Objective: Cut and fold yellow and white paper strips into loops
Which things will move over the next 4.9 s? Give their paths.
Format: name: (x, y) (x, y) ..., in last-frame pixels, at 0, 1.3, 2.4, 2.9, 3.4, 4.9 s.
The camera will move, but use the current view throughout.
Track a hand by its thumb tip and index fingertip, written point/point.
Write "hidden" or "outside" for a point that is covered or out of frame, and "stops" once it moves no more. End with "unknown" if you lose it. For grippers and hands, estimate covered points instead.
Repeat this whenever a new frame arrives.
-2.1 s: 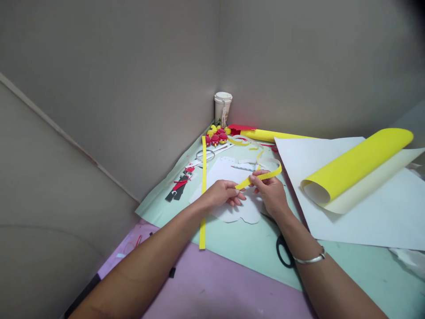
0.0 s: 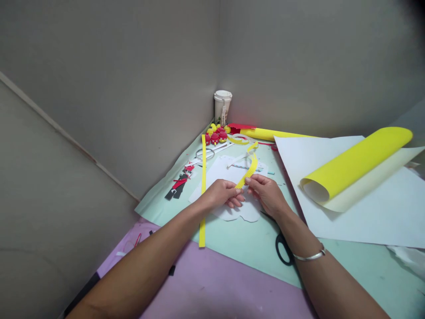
long yellow crimped paper strips: (252, 167) (240, 167) (234, 173) (233, 173) (246, 171) (254, 177)
left hand: (247, 191)/(243, 197) (241, 185)/(237, 182) (237, 182)/(236, 185) (238, 180)/(237, 184) (247, 191)/(242, 197) (257, 197)/(256, 207)
right hand: (246, 179)/(246, 183) (238, 187)/(237, 193) (235, 197)/(235, 201) (235, 196)/(233, 198) (247, 180)/(244, 185) (257, 171)/(255, 175)

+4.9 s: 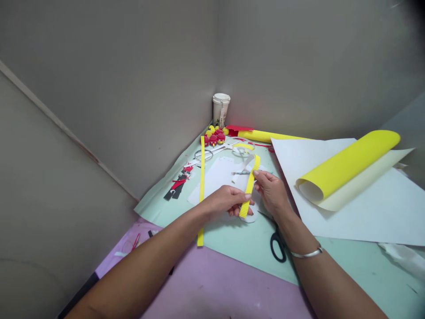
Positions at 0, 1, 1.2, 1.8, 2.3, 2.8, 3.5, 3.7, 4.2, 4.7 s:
long yellow crimped paper strips: (252, 177) (253, 176) (253, 177) (255, 180) (253, 176) (239, 188) (232, 200) (231, 201) stops
left hand: (255, 196)/(254, 206) (257, 211)/(252, 215) (256, 214)/(254, 215) (259, 216)/(256, 218) (256, 199)/(249, 206) (229, 151)/(239, 156) (215, 159)/(229, 163) (215, 161)/(226, 164) (212, 157)/(221, 164) (205, 155)/(215, 167)
right hand: (254, 172)/(253, 176) (253, 172)/(251, 177) (254, 172)/(253, 178) (257, 172)/(254, 181) (254, 172)/(252, 179) (239, 189)/(240, 199) (234, 211)/(238, 223) (233, 211)/(237, 224) stops

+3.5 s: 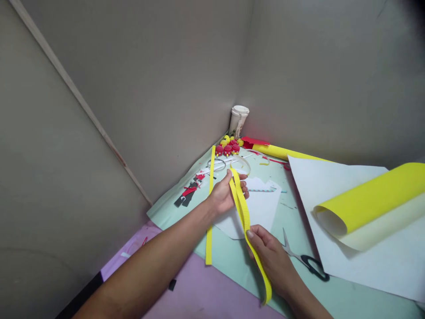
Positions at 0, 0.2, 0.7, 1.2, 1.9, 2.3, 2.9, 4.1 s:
long yellow crimped paper strips: (244, 217) (243, 217) (242, 218) (241, 219) (239, 222) (241, 221) (244, 225) (258, 227)
left hand: (231, 170)/(245, 178) (230, 173)/(242, 178) (227, 168)/(236, 177) (220, 165)/(230, 179) (216, 160)/(226, 177) (231, 163)/(236, 172) (236, 174)/(246, 183) (260, 213)/(268, 207)
right hand: (246, 230)/(249, 244) (245, 230)/(248, 245) (245, 231)/(247, 244) (244, 233)/(246, 246) (244, 234)/(246, 247) (244, 233)/(246, 246) (246, 236)/(250, 247) (257, 226)/(259, 238)

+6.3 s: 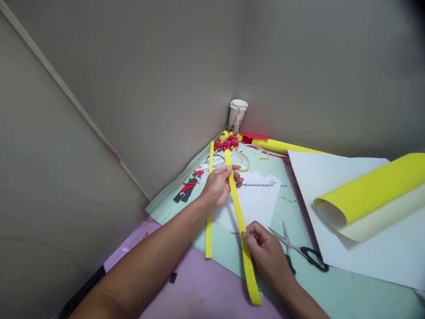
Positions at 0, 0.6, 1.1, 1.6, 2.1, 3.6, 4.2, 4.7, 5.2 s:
long yellow crimped paper strips: (240, 222) (234, 223) (229, 224) (228, 223) (228, 226) (230, 239) (226, 230) (219, 241) (218, 240)
curled yellow paper strip: (240, 162) (240, 162) (240, 162) (240, 162) (240, 162) (240, 162) (233, 152) (242, 214) (235, 226)
left hand: (232, 169)/(239, 168) (222, 161)/(226, 160) (213, 156)/(218, 157) (211, 153)/(217, 157) (219, 158)/(224, 160) (221, 167)/(223, 170) (221, 167)/(223, 171) (234, 172)/(236, 176) (228, 169)/(233, 170)
right hand: (243, 236)/(248, 244) (239, 244)/(246, 251) (237, 248)/(244, 254) (237, 249)/(244, 255) (236, 250)/(243, 255) (251, 185)/(250, 188) (237, 157)/(235, 155) (234, 195)/(231, 186) (227, 214)/(225, 211)

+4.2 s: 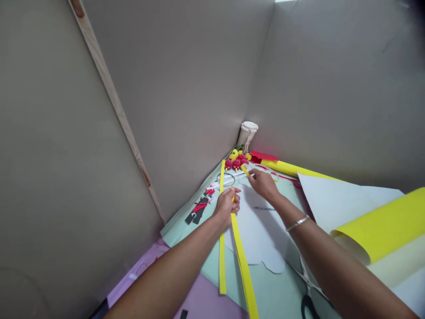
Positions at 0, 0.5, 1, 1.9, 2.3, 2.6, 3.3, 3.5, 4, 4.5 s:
long yellow crimped paper strips: (242, 259) (233, 271) (233, 270) (257, 283) (257, 283) (262, 284) (270, 296) (271, 297) (274, 300) (279, 302)
curled yellow paper strip: (246, 172) (261, 244) (253, 256) (270, 263) (274, 262) (272, 262) (277, 263) (278, 264) (280, 265) (282, 267)
left hand: (236, 187)/(238, 192) (249, 194)/(251, 198) (244, 190)/(248, 192) (264, 201)/(266, 205) (267, 202)/(271, 209) (267, 208)/(269, 210) (267, 203)/(272, 214) (266, 204)/(273, 215) (270, 206)/(276, 217) (276, 212)/(278, 218)
right hand: (251, 178)/(248, 175) (253, 221)/(248, 210) (244, 240)/(241, 236) (263, 218)/(258, 227) (268, 216)/(259, 218) (264, 217)/(256, 225) (263, 217)/(259, 227) (264, 217)/(259, 228) (263, 218)/(258, 228) (265, 219)/(263, 233)

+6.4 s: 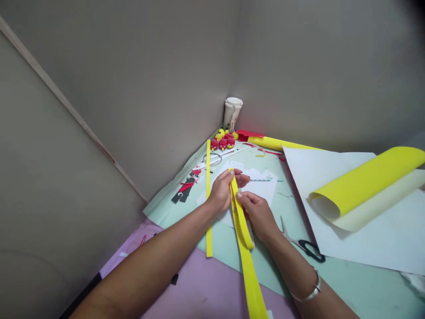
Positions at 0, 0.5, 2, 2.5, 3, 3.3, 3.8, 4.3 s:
long yellow crimped paper strips: (246, 259) (244, 257) (238, 241) (242, 248) stops
curled yellow paper strip: (242, 222) (238, 223) (238, 241) (242, 248) stops
left hand: (235, 172)/(239, 174) (223, 170)/(226, 168) (214, 164)/(217, 163) (218, 165)/(220, 165) (219, 165)/(221, 164) (218, 165)/(221, 164) (217, 165)/(221, 165) (215, 161)/(218, 167)
right hand: (237, 195)/(234, 204) (229, 207)/(230, 218) (243, 261)/(233, 257) (232, 206)/(232, 202) (225, 202)/(225, 207) (226, 202)/(227, 209) stops

